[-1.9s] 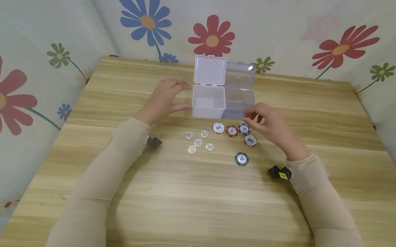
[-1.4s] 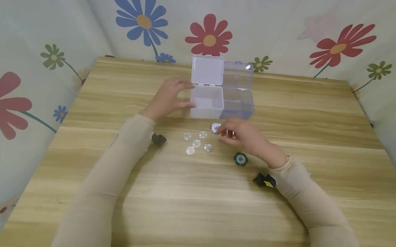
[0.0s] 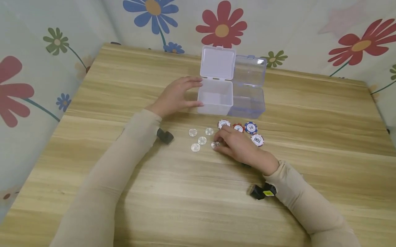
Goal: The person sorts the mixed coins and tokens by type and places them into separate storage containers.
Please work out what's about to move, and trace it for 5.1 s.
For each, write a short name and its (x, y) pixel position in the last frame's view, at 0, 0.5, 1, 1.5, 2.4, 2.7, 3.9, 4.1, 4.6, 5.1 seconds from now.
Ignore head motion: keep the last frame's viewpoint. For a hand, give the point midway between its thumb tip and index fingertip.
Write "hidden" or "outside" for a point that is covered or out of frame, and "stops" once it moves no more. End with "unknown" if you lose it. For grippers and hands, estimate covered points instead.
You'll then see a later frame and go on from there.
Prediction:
silver coin: (215, 145) (216, 145) (213, 145) (213, 145) (215, 99) (210, 97) hidden hidden hidden hidden
right hand: (210, 144) (211, 143) (210, 143) (211, 142) (214, 98) (208, 96) (204, 101) (204, 99) (206, 94) (208, 108)

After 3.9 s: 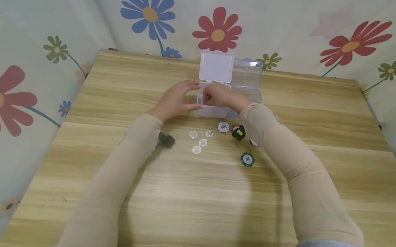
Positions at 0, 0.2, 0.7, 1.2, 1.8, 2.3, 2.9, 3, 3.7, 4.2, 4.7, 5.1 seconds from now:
silver coin: (209, 133) (209, 133) (209, 133) (209, 133) (209, 133) (209, 133) (209, 132) (208, 132) (209, 132) (210, 132) (215, 125) (217, 112)
right hand: (202, 104) (202, 101) (204, 97) (206, 110) (207, 126) (206, 131) (204, 132) (204, 132) (205, 131) (206, 131) (210, 123) (213, 110)

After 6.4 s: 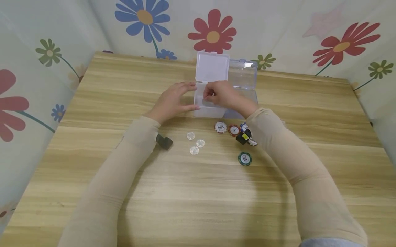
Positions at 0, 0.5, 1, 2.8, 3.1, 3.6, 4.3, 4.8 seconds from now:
right hand: (201, 100) (199, 104) (200, 105) (202, 106) (200, 114) (194, 124) (190, 132) (189, 134)

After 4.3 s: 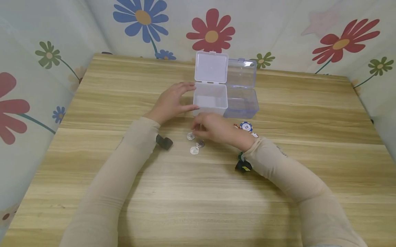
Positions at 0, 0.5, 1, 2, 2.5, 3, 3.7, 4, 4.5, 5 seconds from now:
silver coin: (191, 136) (191, 136) (191, 136) (190, 136) (190, 136) (190, 135) (193, 133) (196, 125) (203, 110) (207, 101)
right hand: (189, 132) (188, 134) (187, 135) (187, 135) (187, 135) (187, 133) (189, 130) (192, 125) (199, 109) (203, 99)

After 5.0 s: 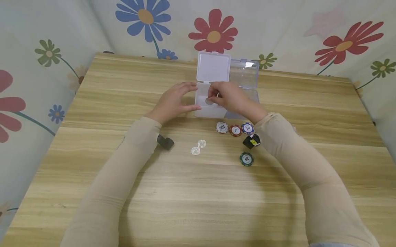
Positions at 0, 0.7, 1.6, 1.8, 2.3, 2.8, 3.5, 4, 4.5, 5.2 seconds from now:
right hand: (205, 100) (202, 104) (204, 104) (204, 103) (206, 103) (207, 104) (203, 128) (199, 139) (198, 142) (199, 143)

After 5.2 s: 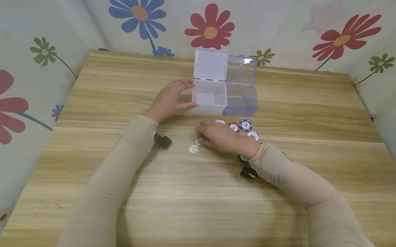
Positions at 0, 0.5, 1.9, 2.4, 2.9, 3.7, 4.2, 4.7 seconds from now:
silver coin: (199, 141) (199, 140) (202, 128) (206, 113) (208, 102) (206, 101) hidden hidden
right hand: (196, 140) (196, 140) (199, 128) (203, 114) (205, 101) stops

